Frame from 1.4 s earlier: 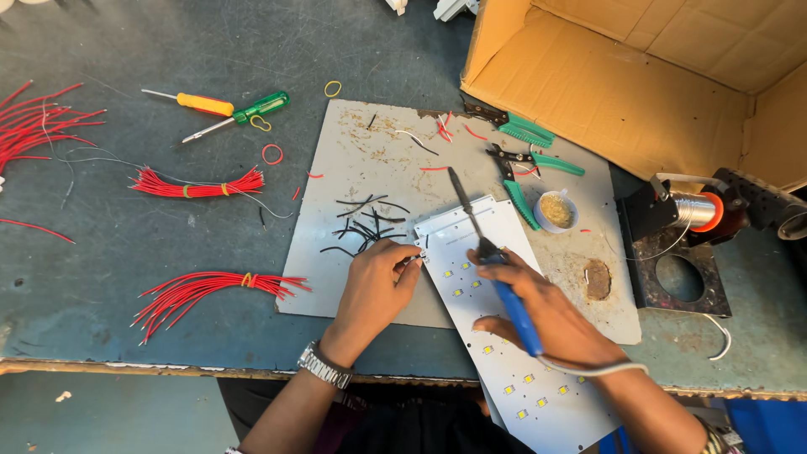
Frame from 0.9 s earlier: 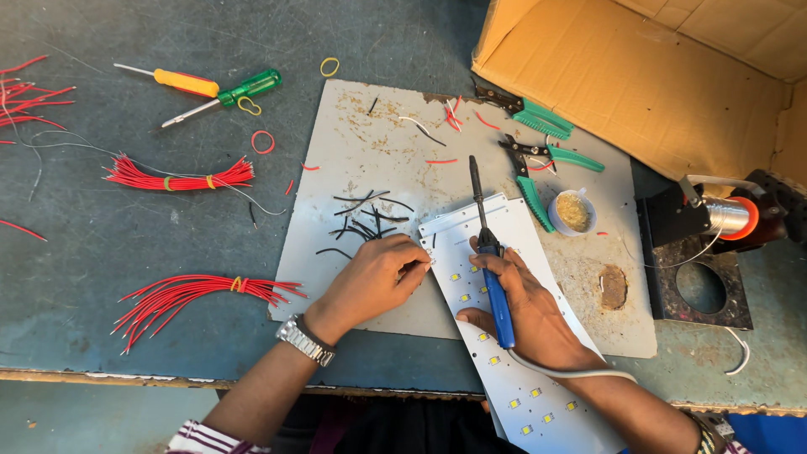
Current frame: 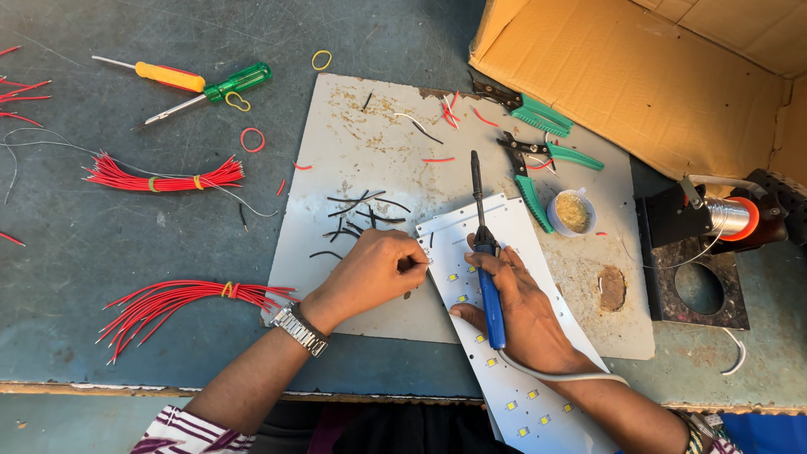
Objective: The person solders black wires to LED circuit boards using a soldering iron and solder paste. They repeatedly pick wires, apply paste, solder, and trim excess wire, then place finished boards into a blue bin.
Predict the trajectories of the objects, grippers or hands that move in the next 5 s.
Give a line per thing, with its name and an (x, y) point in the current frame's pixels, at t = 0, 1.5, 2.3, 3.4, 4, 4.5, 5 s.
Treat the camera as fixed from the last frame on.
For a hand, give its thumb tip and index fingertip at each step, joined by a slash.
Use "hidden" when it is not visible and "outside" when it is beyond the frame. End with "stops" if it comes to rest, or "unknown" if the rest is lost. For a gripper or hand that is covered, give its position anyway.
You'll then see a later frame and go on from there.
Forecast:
blue soldering iron: (487, 256) (555, 261) (546, 268) (692, 304) (736, 349) (551, 350) outside
white LED circuit board: (507, 330) (507, 330) (507, 330) (507, 330) (507, 330) (479, 326) (584, 267)
left hand: (423, 269)/(421, 264) (427, 267)/(425, 262) (425, 266)/(420, 264) (419, 220)/(425, 203) (430, 258)/(410, 276) (407, 309)/(406, 306) (476, 247)/(486, 225)
right hand: (454, 314)/(476, 256) (526, 258)/(514, 248) (518, 266)/(506, 255) (705, 300)/(687, 288) (773, 381)/(748, 358) (530, 378)/(528, 347) outside

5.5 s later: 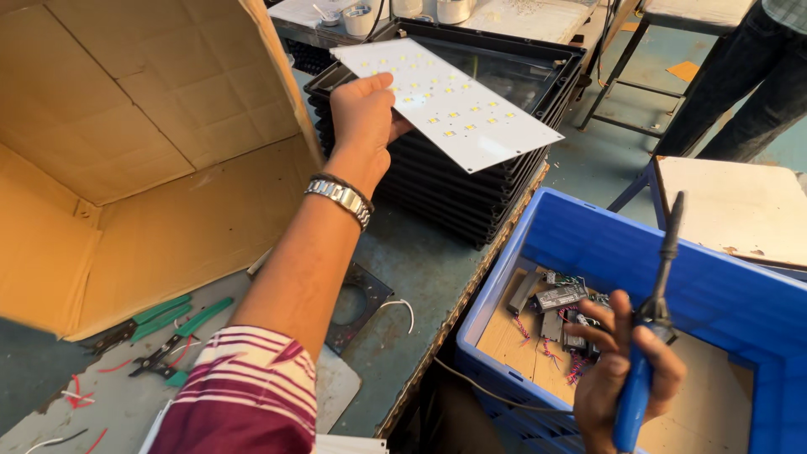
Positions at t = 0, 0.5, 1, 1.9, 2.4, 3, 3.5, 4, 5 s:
blue soldering iron: (648, 338) (554, 363) (489, 340) (358, 347) (389, 281) hidden hidden hidden hidden
white LED circuit board: (444, 101) (448, 110) (286, 143) hidden hidden hidden hidden hidden hidden
left hand: (392, 88)/(395, 69) (414, 97)/(394, 84) (220, 395)/(231, 298) outside outside outside outside outside outside
right hand: (617, 360)/(641, 332) (535, 392)/(544, 360) (482, 388)/(484, 349) (377, 382)/(357, 370) (398, 328)/(384, 308) (399, 325)/(391, 303) (395, 327)/(389, 301) (389, 320)/(389, 291) (434, 203)/(424, 213)

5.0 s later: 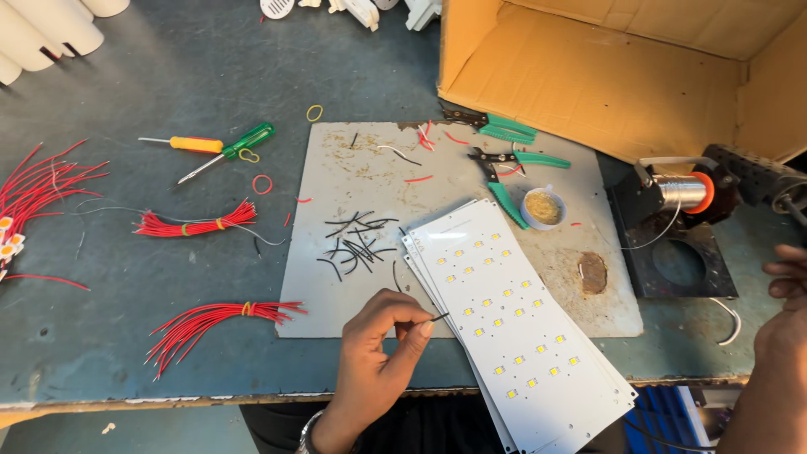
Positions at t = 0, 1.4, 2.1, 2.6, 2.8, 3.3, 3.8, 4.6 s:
short black wire: (438, 318) (293, 334) (332, 326) (333, 318) (358, 324) (390, 329) (389, 327) (397, 324)
green-handled wire stripper: (506, 172) (499, 167) (489, 140) (411, 294) (415, 346) (430, 362) (424, 360) (428, 356)
left hand: (430, 323)/(426, 319) (288, 343)/(280, 341) (328, 332)/(328, 335) (329, 321)/(326, 326) (355, 329)/(351, 334) (391, 334)/(390, 335) (390, 333)/(385, 331) (396, 330)/(391, 327)
right hand: outside/(789, 257) (490, 185)/(497, 141) (476, 150)/(478, 105) (440, 316)/(408, 255) (444, 380)/(410, 312) (459, 414)/(421, 337) (449, 389)/(417, 332) (454, 385)/(430, 349)

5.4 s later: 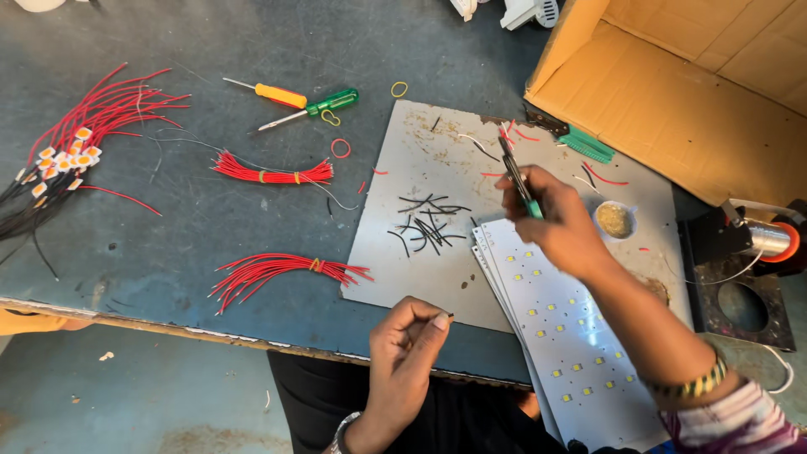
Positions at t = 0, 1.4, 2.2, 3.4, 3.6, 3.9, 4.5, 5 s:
short black wire: (446, 317) (404, 307) (483, 378) (496, 341) (489, 331) (479, 292) (478, 234) (481, 237)
green-handled wire stripper: (520, 183) (495, 147) stops
small cup of solder paste: (613, 221) (630, 216) (540, 386) (547, 348) (555, 339) (644, 287) (641, 256) (641, 256)
left hand: (441, 319)/(444, 331) (395, 315)/(387, 321) (492, 377)/(479, 377) (503, 343)/(491, 342) (496, 331)/(486, 331) (475, 297)/(472, 295) (471, 245)/(471, 241) (474, 250)/(471, 246)
right hand: (523, 232)/(501, 193) (609, 231)/(671, 170) (538, 404)/(614, 333) (535, 377)/(611, 302) (542, 372)/(624, 295) (619, 317)/(725, 242) (706, 322)/(769, 283) outside

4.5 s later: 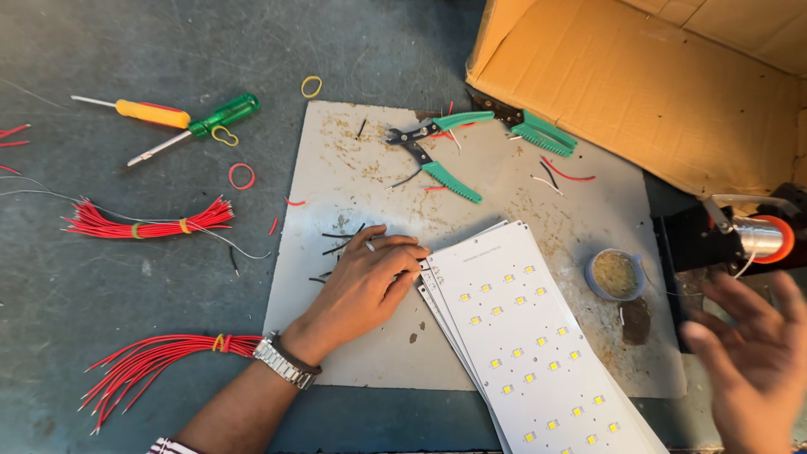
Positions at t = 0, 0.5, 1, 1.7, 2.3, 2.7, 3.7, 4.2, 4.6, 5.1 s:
blue soldering iron: hidden hidden hidden (657, 279) (566, 257) (577, 255) (568, 256) (615, 255) outside outside
short black wire: (422, 261) (425, 267) (426, 266) (431, 270) (432, 271) (432, 270) (428, 274) (429, 275) (410, 280) (402, 279)
left hand: (415, 277)/(415, 271) (419, 282)/(414, 280) (421, 281)/(418, 274) (425, 280)/(428, 268) (427, 281)/(431, 269) (426, 280)/(430, 266) (425, 281)/(423, 278) (424, 281)/(422, 278) (412, 288)/(411, 281) (393, 292)/(391, 281)
right hand: (688, 333)/(755, 284) (797, 365)/outside (800, 371)/outside (652, 270)/(652, 269) (523, 247)/(528, 250) (535, 245)/(539, 246) (528, 246)/(532, 247) (575, 244)/(574, 242) outside outside

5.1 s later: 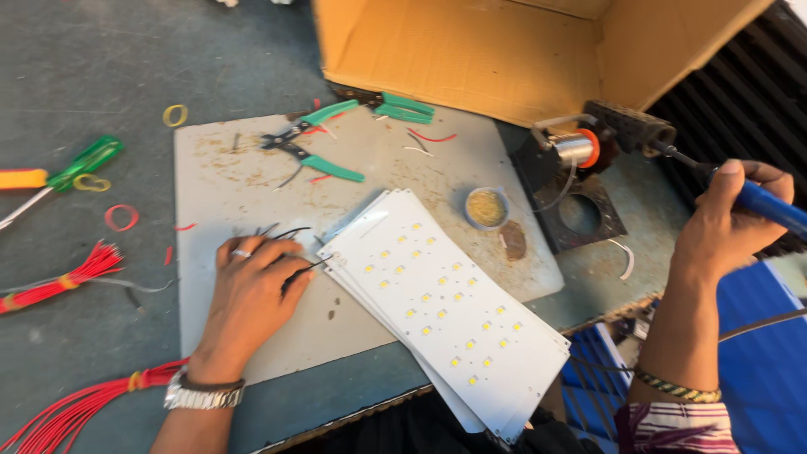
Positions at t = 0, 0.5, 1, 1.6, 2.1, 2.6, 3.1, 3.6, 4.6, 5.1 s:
short black wire: (315, 264) (324, 259) (349, 254) (353, 255) (357, 259) (359, 262) (358, 261) (357, 260) (358, 262) (364, 260)
left hand: (310, 277)/(305, 269) (313, 274)/(307, 265) (308, 259)/(301, 242) (343, 266)/(347, 250) (351, 269)/(350, 255) (354, 273)/(351, 266) (356, 269)/(352, 263) (352, 271)/(349, 265) (353, 273)/(354, 264) (359, 270)/(357, 270)
right hand: (730, 170)/(738, 177) (412, 270)/(403, 256) (355, 245)/(354, 245) (374, 264)/(371, 256) (379, 265)/(374, 257) (382, 267)/(374, 258) (377, 264)/(369, 255) (377, 265)/(376, 255) stops

